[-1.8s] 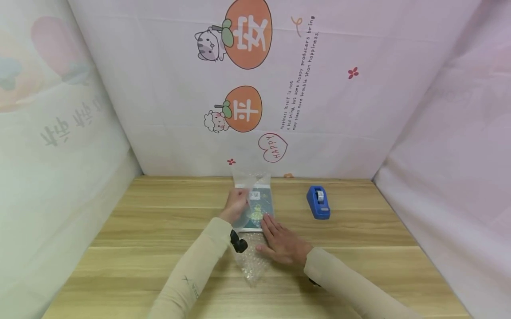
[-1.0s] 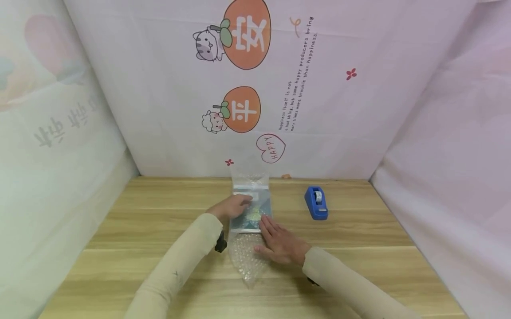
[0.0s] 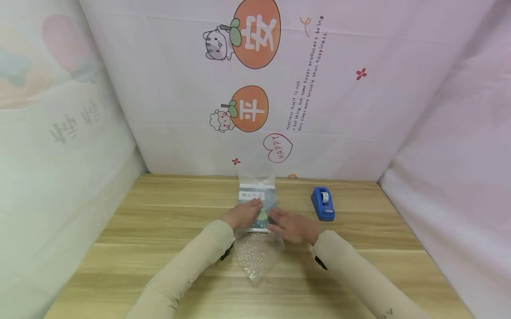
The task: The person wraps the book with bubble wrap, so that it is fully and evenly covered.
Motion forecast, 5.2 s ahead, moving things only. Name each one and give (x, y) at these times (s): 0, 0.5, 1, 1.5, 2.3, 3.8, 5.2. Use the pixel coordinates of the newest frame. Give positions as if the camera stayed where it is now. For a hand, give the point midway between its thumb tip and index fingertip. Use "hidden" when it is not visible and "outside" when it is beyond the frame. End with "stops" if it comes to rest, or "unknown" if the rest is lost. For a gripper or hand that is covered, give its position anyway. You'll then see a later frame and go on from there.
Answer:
clear bubble wrap sheet: (258, 223) (258, 225) (258, 224) (258, 224) (258, 224) (259, 207) (259, 207)
left hand: (265, 209) (264, 208) (264, 209) (257, 224) (264, 274) (265, 200) (264, 201)
right hand: (274, 218) (274, 206) (274, 208) unknown

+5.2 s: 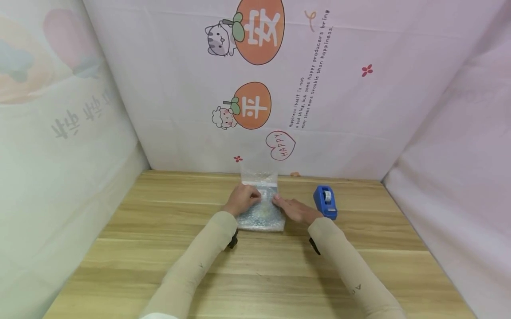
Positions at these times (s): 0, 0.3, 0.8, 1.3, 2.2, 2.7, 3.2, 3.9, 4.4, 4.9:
left hand: (266, 199) (266, 198) (265, 198) (266, 198) (262, 206) (266, 220) stops
right hand: (280, 198) (278, 196) (271, 204) unknown

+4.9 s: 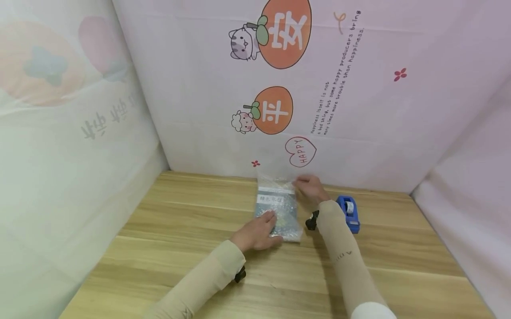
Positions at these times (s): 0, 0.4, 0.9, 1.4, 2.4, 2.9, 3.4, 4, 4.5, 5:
right hand: (300, 181) (298, 177) (285, 172) (282, 171) (284, 202) (284, 210) (282, 213) (282, 217) (278, 222) (279, 222)

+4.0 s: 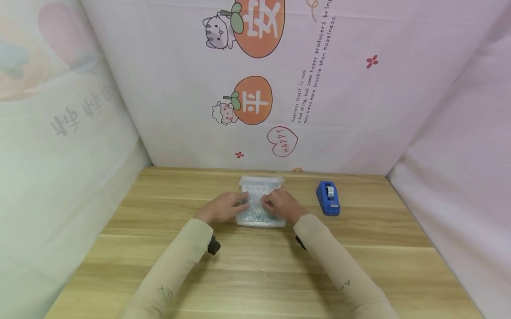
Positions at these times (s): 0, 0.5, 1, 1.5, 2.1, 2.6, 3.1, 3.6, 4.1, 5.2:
right hand: (266, 205) (263, 210) (263, 210) (263, 211) (274, 201) (316, 199) (344, 199) (344, 204) stops

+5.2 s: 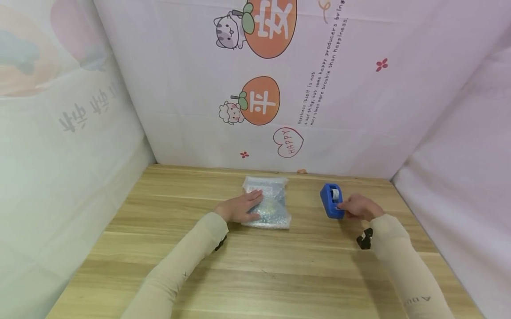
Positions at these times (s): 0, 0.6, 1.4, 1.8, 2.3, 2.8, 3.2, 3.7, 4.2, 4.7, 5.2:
piece of clear tape: hidden hidden hidden (340, 212) (341, 218) (339, 219) (340, 218) (342, 217) (343, 217) (327, 212) (292, 205)
right hand: (347, 209) (345, 207) (347, 212) (349, 214) (348, 222) (347, 224) (347, 223) (348, 222) (352, 225) (331, 217) (298, 209)

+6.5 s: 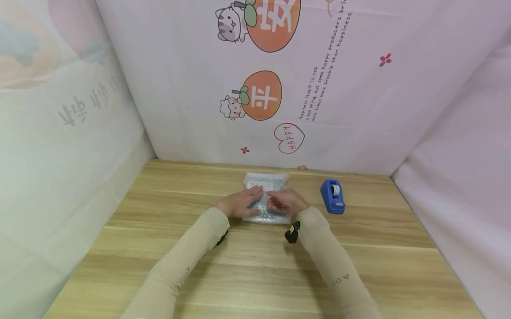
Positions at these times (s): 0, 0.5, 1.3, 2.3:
right hand: (271, 198) (270, 198) (274, 201) (277, 217)

